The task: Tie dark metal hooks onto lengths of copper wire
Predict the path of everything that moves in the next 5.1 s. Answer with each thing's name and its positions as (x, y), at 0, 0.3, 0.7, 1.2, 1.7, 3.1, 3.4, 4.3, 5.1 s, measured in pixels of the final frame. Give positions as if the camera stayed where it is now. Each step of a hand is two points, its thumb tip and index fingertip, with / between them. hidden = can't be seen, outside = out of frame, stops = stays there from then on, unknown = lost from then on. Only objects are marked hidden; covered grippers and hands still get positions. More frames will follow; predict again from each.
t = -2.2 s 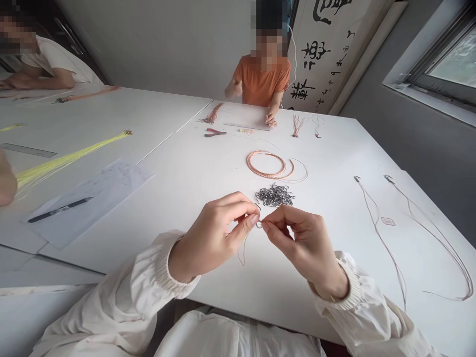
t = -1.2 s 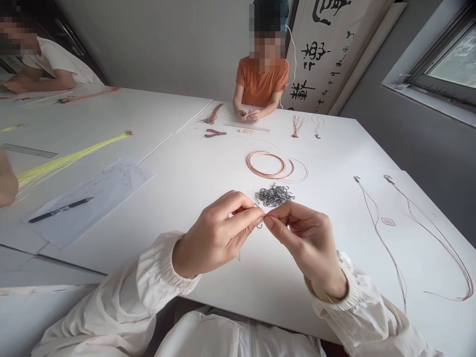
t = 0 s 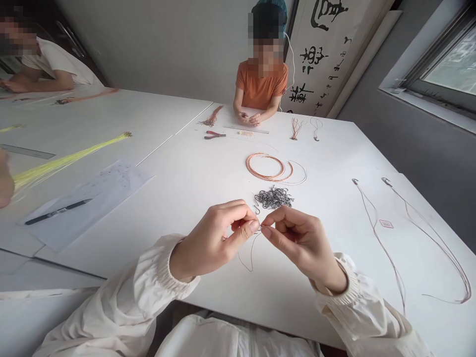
copper wire with dark hook tied on: (251, 258) (253, 257) (253, 257) (244, 251) (253, 258) (247, 253) (244, 255) (249, 250) (250, 250)
left hand: (259, 224)/(253, 237) (259, 227)/(250, 242) (262, 230)/(252, 244) (254, 226)/(251, 237) (252, 232)/(260, 239) (252, 226)/(267, 224) (255, 225)/(265, 224) (260, 225)/(267, 224) (262, 227)/(260, 237)
right hand: (266, 232)/(267, 232) (268, 240)/(265, 239) (268, 238)/(261, 239) (268, 236)/(266, 232) (268, 239)/(263, 231) (269, 223)/(269, 230) (269, 225)/(268, 231) (274, 222)/(274, 227) (272, 234)/(271, 233)

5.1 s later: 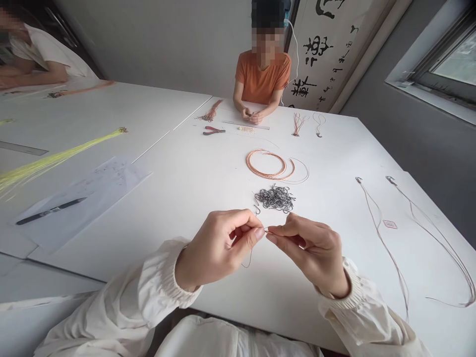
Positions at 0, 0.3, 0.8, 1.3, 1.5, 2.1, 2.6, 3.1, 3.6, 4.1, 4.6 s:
copper wire with dark hook tied on: (250, 258) (248, 266) (248, 263) (255, 263) (253, 259) (256, 267) (253, 268) (251, 267) (296, 252) outside (400, 260)
left hand: (263, 232)/(260, 244) (261, 234)/(263, 244) (260, 232)/(269, 232) (261, 236)/(269, 235) (259, 235)/(269, 235) (265, 244)/(273, 250) (263, 242)/(270, 245) (263, 236)/(266, 240) (327, 224)/(333, 194) outside (332, 322)/(341, 322)
right hand: (274, 239)/(273, 239) (271, 240)/(276, 245) (277, 240)/(275, 238) (277, 241)/(272, 235) (278, 243)/(270, 239) (281, 263)/(278, 250) (279, 255)/(278, 246) (282, 248)/(282, 250) (337, 210)/(332, 213) unknown

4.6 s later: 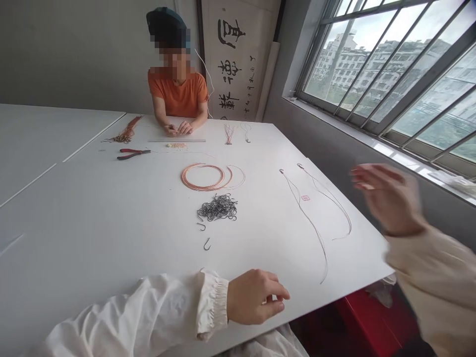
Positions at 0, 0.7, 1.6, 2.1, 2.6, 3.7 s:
copper wire with dark hook tied on: (313, 230) (282, 175) (285, 188) stops
length of copper wire: (245, 177) (245, 177) (222, 189) (220, 169) (183, 192) (94, 238)
dark metal hook: (207, 245) (207, 245) (207, 245) (207, 245) (207, 245) (212, 224)
left hand: (284, 311)/(292, 306) (231, 256)/(237, 258) (205, 203)/(208, 195) (200, 169)/(202, 172) (121, 185)/(123, 180) (192, 234)/(194, 238)

